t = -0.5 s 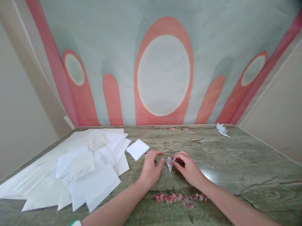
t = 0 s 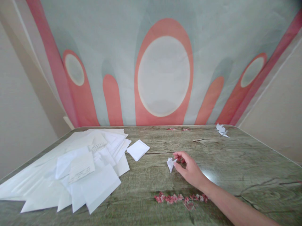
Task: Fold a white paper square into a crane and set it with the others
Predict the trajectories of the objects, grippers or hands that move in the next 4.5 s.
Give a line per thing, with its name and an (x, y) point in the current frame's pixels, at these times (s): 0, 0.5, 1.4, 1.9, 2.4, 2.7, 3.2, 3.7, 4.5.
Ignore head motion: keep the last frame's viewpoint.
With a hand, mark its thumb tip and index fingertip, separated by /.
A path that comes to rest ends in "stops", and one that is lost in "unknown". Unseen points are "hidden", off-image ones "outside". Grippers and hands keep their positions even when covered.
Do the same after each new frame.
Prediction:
white paper crane: (170, 164) (173, 160) (173, 162) (208, 135) (229, 136) (228, 135) (228, 136) (228, 136) hidden
right hand: (177, 164)/(174, 156) (176, 160)/(175, 155) (177, 166)/(172, 158) (211, 136)/(211, 132) (234, 135)/(237, 134) (231, 134)/(233, 133) (234, 134)/(234, 132) (229, 132)/(228, 130) unknown

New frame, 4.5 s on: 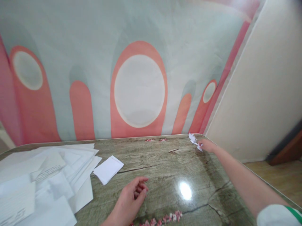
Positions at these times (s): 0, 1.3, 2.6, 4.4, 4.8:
white paper crane: (193, 137) (193, 137) (193, 137) (185, 136) (186, 135)

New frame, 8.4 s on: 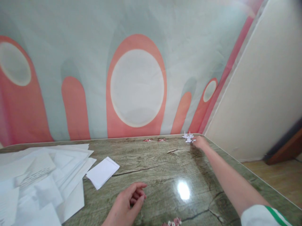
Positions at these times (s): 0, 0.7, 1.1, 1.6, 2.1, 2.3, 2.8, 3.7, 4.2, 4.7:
white paper square: (103, 173) (103, 173) (103, 173) (103, 173) (103, 173) (103, 173) (103, 173) (102, 178) (100, 179) (143, 211)
left hand: (144, 197)/(147, 188) (143, 197)/(147, 189) (143, 198)/(147, 189) (142, 195)/(146, 186) (107, 183)/(104, 166) (109, 185)/(102, 168) (108, 183)/(103, 176) (106, 180)/(101, 180) (111, 185)/(114, 184) outside/(138, 225)

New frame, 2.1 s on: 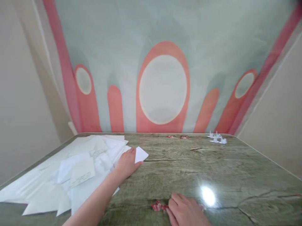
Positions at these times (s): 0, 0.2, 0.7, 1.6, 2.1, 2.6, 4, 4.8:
white paper square: (139, 154) (139, 154) (139, 154) (137, 158) (138, 158) (171, 185) (167, 181) (165, 181)
left hand: (141, 162)/(138, 151) (142, 164)/(136, 152) (141, 163)/(137, 158) (140, 160)/(136, 160) (145, 163)/(146, 164) (169, 200)/(167, 194) (172, 204)/(167, 168) (171, 201)/(167, 169)
right hand: (172, 207)/(172, 210) (171, 208)/(173, 214) (170, 209)/(175, 218) (169, 210)/(176, 219) (169, 211)/(176, 220) (181, 192)/(173, 186) (180, 188)/(172, 170) (175, 189)/(171, 172)

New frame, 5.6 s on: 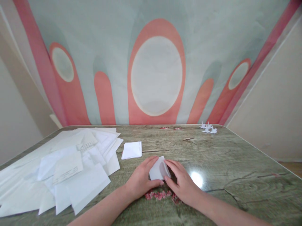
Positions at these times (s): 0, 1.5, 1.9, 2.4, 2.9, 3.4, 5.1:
white paper square: (159, 169) (159, 168) (162, 167) (166, 171) (163, 174) (158, 173) (162, 173)
left hand: (162, 184)/(160, 159) (160, 176)/(160, 160) (158, 169)/(161, 166) (159, 168)/(160, 174) (158, 174)/(162, 173) (159, 168)/(158, 165) (158, 180)/(161, 182)
right hand: (168, 178)/(164, 162) (171, 173)/(168, 172) (173, 167)/(173, 171) (175, 162)/(175, 167) (172, 168)/(170, 173) (171, 169)/(169, 170) (171, 180)/(168, 169)

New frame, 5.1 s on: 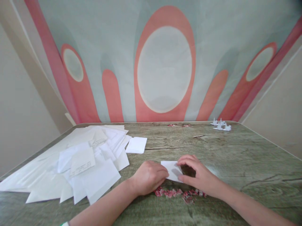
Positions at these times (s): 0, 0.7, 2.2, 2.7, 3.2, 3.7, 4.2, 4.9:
white paper square: (172, 171) (171, 166) (170, 164) stops
left hand: (167, 178)/(170, 180) (164, 167)/(167, 161) (183, 198)/(176, 169) unknown
right hand: (181, 178)/(178, 166) (179, 166)/(183, 172) (181, 167)/(178, 161) (180, 166)/(176, 159) (181, 166)/(177, 161) (180, 167)/(177, 162) (181, 167)/(178, 161) (188, 168)/(180, 164)

